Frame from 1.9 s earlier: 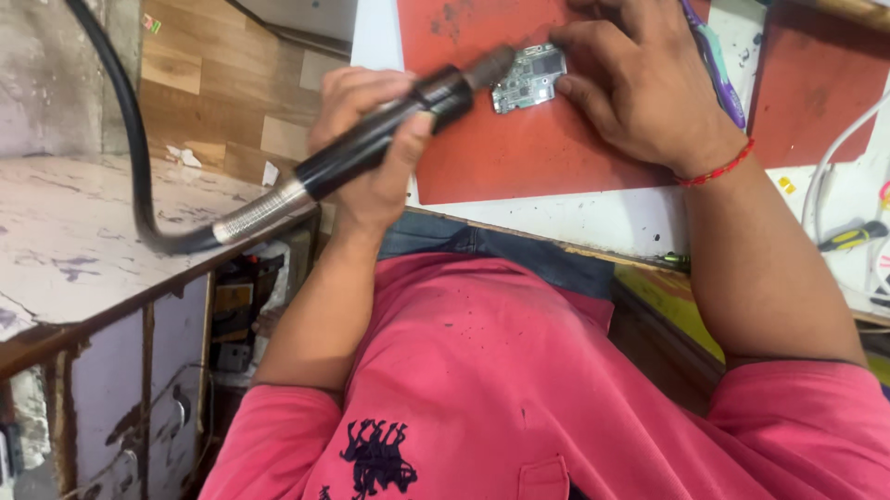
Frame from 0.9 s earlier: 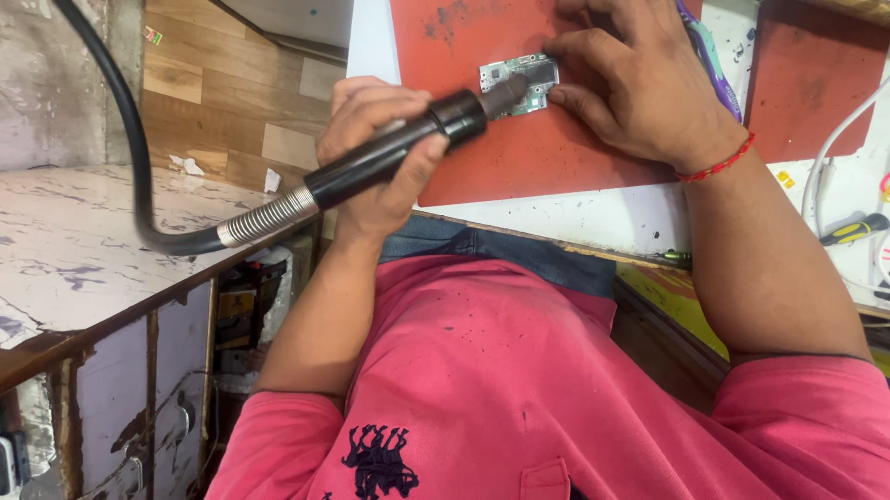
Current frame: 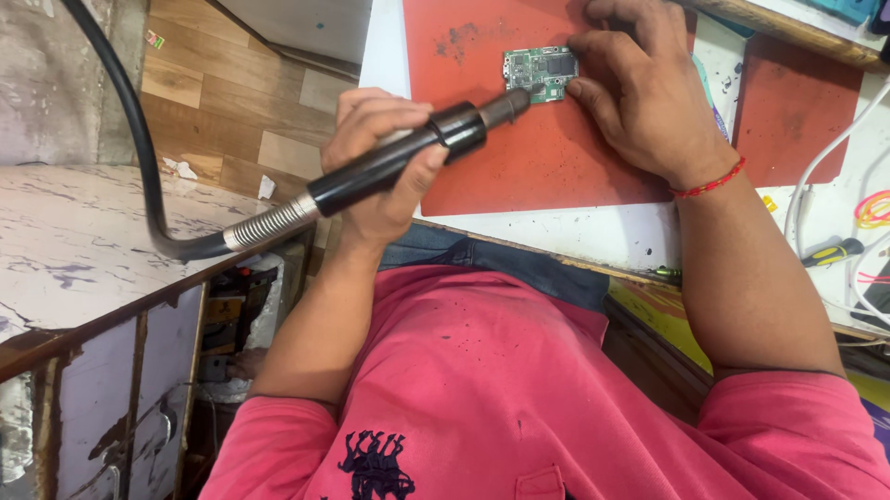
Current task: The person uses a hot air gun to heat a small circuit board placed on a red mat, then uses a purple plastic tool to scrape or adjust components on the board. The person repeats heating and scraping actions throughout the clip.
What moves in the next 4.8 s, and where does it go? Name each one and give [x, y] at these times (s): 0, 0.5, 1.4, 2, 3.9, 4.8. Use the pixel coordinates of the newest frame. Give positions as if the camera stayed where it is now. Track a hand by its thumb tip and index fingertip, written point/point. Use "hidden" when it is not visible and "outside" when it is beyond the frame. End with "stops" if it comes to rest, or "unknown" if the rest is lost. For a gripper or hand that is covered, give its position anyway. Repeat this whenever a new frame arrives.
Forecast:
black hot air gun: [389, 162] [405, 167] [378, 151] [367, 150] outside hidden
small green circuit board: [540, 74] [525, 91] [535, 84] [539, 78] [526, 96] [532, 105]
purple toothbrush: [706, 92] [706, 92] [706, 92] [706, 92] [699, 69] [565, 150]
left hand: [438, 141]/[416, 115] [460, 154]/[436, 118] [439, 143]/[417, 113] [427, 137]/[402, 109] outside [524, 145]/[503, 86]
right hand: [579, 90]/[585, 53] [566, 106]/[569, 66] [569, 96]/[577, 55] [573, 89]/[582, 51] [669, 100]/[698, 48] [586, 182]/[578, 139]

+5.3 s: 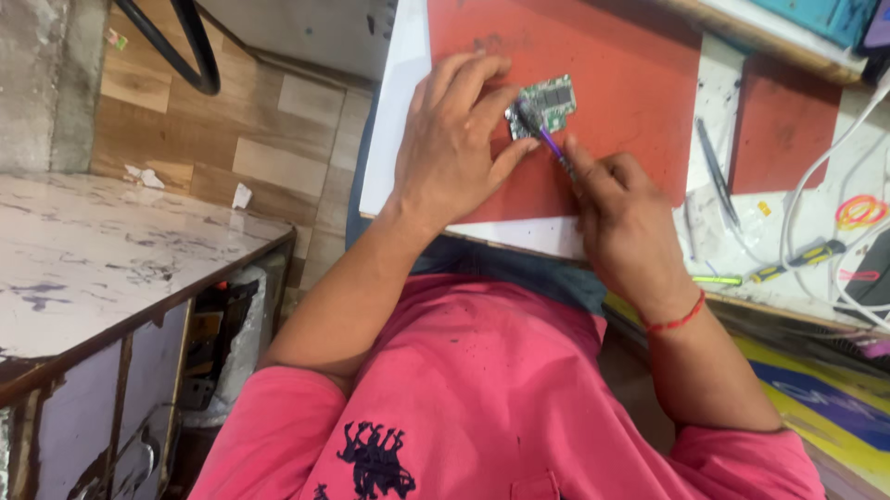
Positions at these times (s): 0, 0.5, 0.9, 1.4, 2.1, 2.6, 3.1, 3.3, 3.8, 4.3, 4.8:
small green circuit board: [541, 107] [539, 115] [547, 113] [543, 107] [536, 99] [545, 91] [548, 79] [547, 89] [547, 90] [540, 90] [543, 101]
purple toothbrush: [566, 165] [576, 142] [563, 159] [598, 114] [575, 122] [570, 141] [573, 118] [576, 109] [592, 105] [555, 136] [553, 143]
left hand: [528, 148]/[512, 95] [526, 154]/[515, 96] [527, 156]/[511, 112] [531, 145]/[515, 97] [522, 138]/[506, 89] [528, 135]/[510, 84] [530, 133]/[513, 81] [530, 139]/[515, 91] [527, 140]/[509, 84] [520, 134]/[504, 81] [521, 135]/[501, 78]
right hand: [579, 187]/[565, 144] [599, 187]/[569, 126] [584, 198]/[558, 135] [615, 158]/[595, 98] [604, 166]/[577, 110] [600, 176]/[571, 116] [611, 167]/[578, 111] [605, 168]/[580, 112] [616, 150]/[585, 84] [596, 172]/[557, 119] [575, 161]/[540, 110]

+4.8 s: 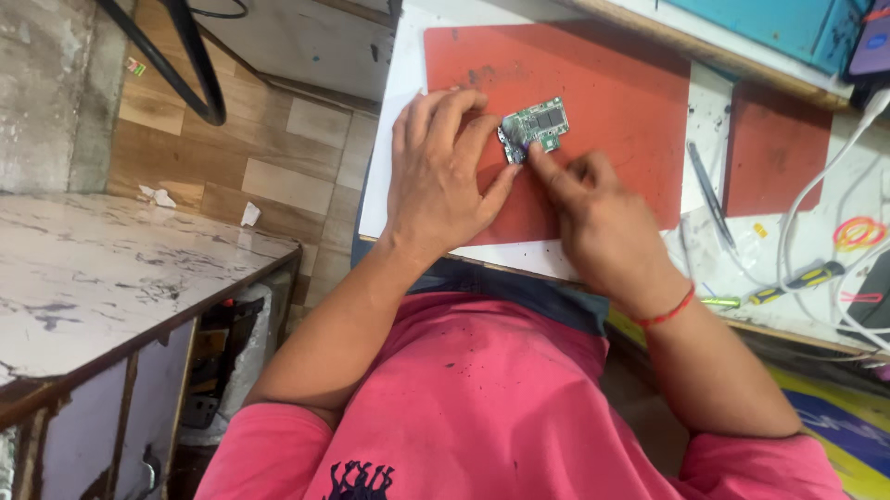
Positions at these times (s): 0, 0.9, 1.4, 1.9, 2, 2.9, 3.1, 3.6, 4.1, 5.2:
purple toothbrush: [545, 169] [539, 184] [565, 144] [548, 175] [546, 147] [512, 160] [556, 140] [545, 147] [559, 158] [578, 131]
left hand: [512, 163]/[489, 107] [501, 170]/[483, 124] [502, 168]/[483, 122] [501, 167]/[483, 121] [501, 170]/[484, 124] [502, 171]/[483, 121] [503, 168]/[478, 113] [504, 165]/[481, 118] [509, 168]/[489, 113] [515, 161]/[496, 113]
right hand: [568, 187]/[530, 138] [573, 219]/[536, 172] [585, 186]/[555, 137] [581, 201]/[546, 146] [575, 194]/[536, 140] [549, 195]/[518, 152] [569, 190]/[541, 145] [575, 179]/[546, 130] [576, 182]/[549, 132] [595, 188]/[563, 135]

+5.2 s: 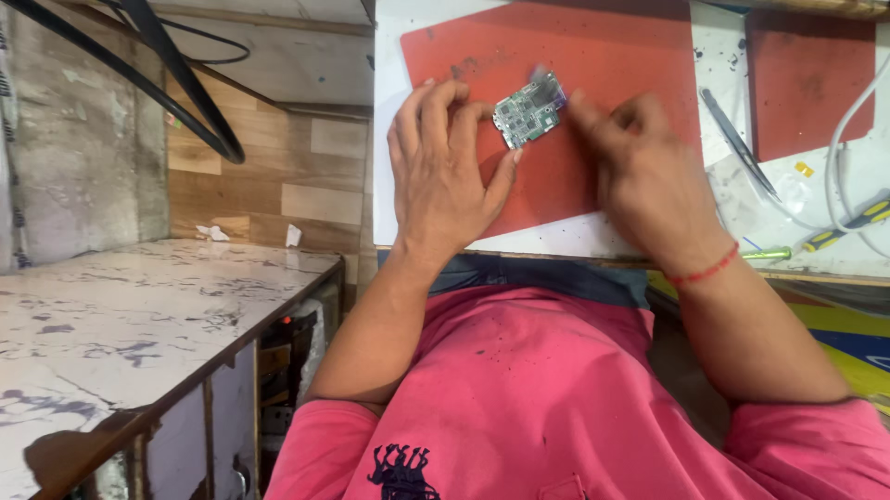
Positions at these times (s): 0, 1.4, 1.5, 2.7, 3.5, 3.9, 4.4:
purple toothbrush: [574, 114] [574, 115] [546, 149] [553, 130] [540, 107] [545, 130] [566, 135]
left hand: [515, 155]/[486, 112] [514, 149]/[489, 109] [516, 150]/[491, 104] [514, 151]/[486, 109] [516, 152]/[482, 104] [516, 137]/[478, 97] [511, 168]/[484, 127]
right hand: [601, 169]/[560, 121] [603, 159]/[561, 121] [602, 165]/[556, 127] [583, 157]/[546, 113] [579, 150]/[537, 99] [588, 154]/[548, 114] [594, 176]/[553, 122]

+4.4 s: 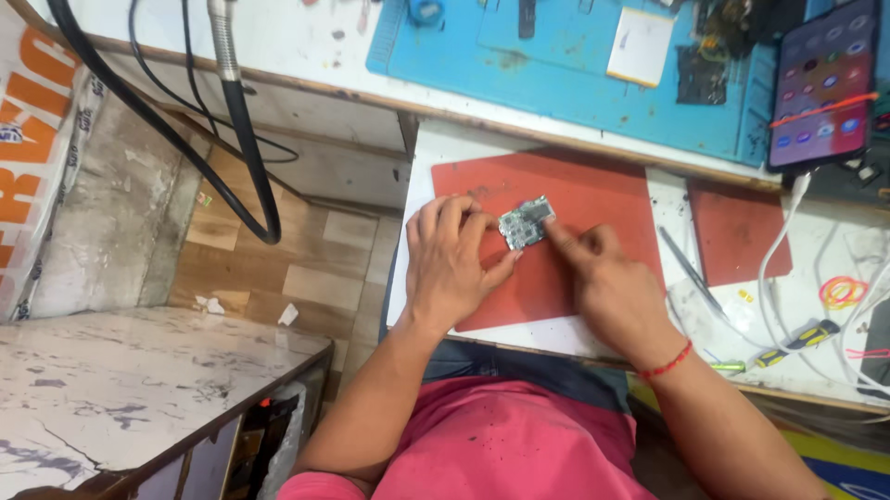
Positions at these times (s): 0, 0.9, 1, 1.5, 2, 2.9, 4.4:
purple toothbrush: [556, 233] [545, 229] [558, 217] [549, 225] [540, 244] [555, 204] [535, 226]
right hand: [579, 268]/[546, 223] [573, 258]/[538, 219] [578, 251]/[547, 211] [578, 253]/[544, 211] [581, 266]/[545, 223] [571, 249]/[545, 206] [564, 251]/[533, 211]

